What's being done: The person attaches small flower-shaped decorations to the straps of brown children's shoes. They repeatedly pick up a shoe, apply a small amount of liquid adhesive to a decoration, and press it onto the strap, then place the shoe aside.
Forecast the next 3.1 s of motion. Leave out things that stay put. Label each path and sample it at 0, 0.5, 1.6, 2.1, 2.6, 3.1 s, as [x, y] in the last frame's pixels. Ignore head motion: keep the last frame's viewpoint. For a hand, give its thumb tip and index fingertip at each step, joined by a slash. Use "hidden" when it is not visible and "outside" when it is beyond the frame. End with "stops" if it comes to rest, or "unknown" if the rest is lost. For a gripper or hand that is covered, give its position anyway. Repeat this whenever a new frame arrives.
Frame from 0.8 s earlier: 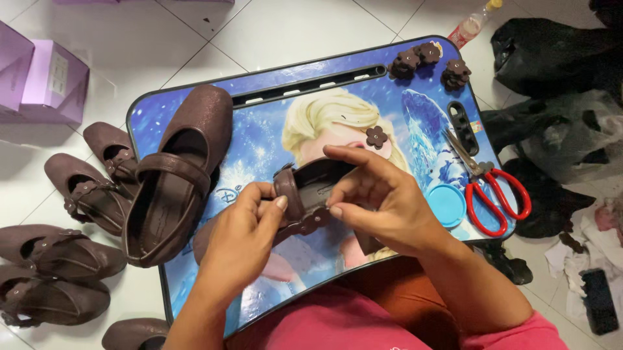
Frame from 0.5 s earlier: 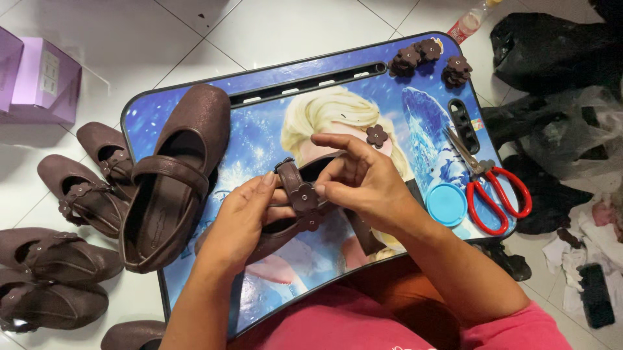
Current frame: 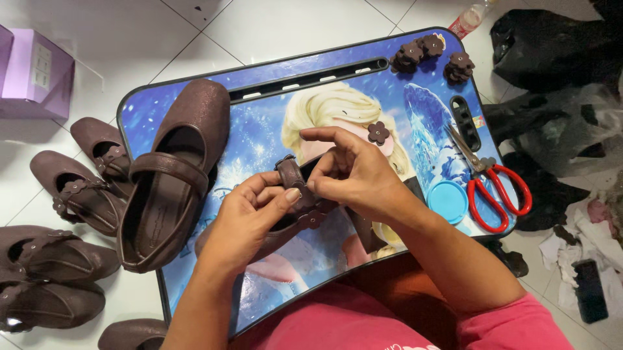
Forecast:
brown flower decoration: [303, 199] [304, 202] [314, 222] [307, 228] [301, 227] [293, 225]
left hand: [291, 194]/[295, 179] [295, 202]/[296, 180] [317, 230]/[313, 216] [304, 217]/[302, 221] [325, 240]/[313, 217] [316, 227]/[305, 215]
right hand: [313, 184]/[302, 135] [311, 186]/[302, 136] [374, 261]/[372, 204] [392, 274]/[394, 229] [395, 269]/[399, 226] [411, 171]/[421, 130]

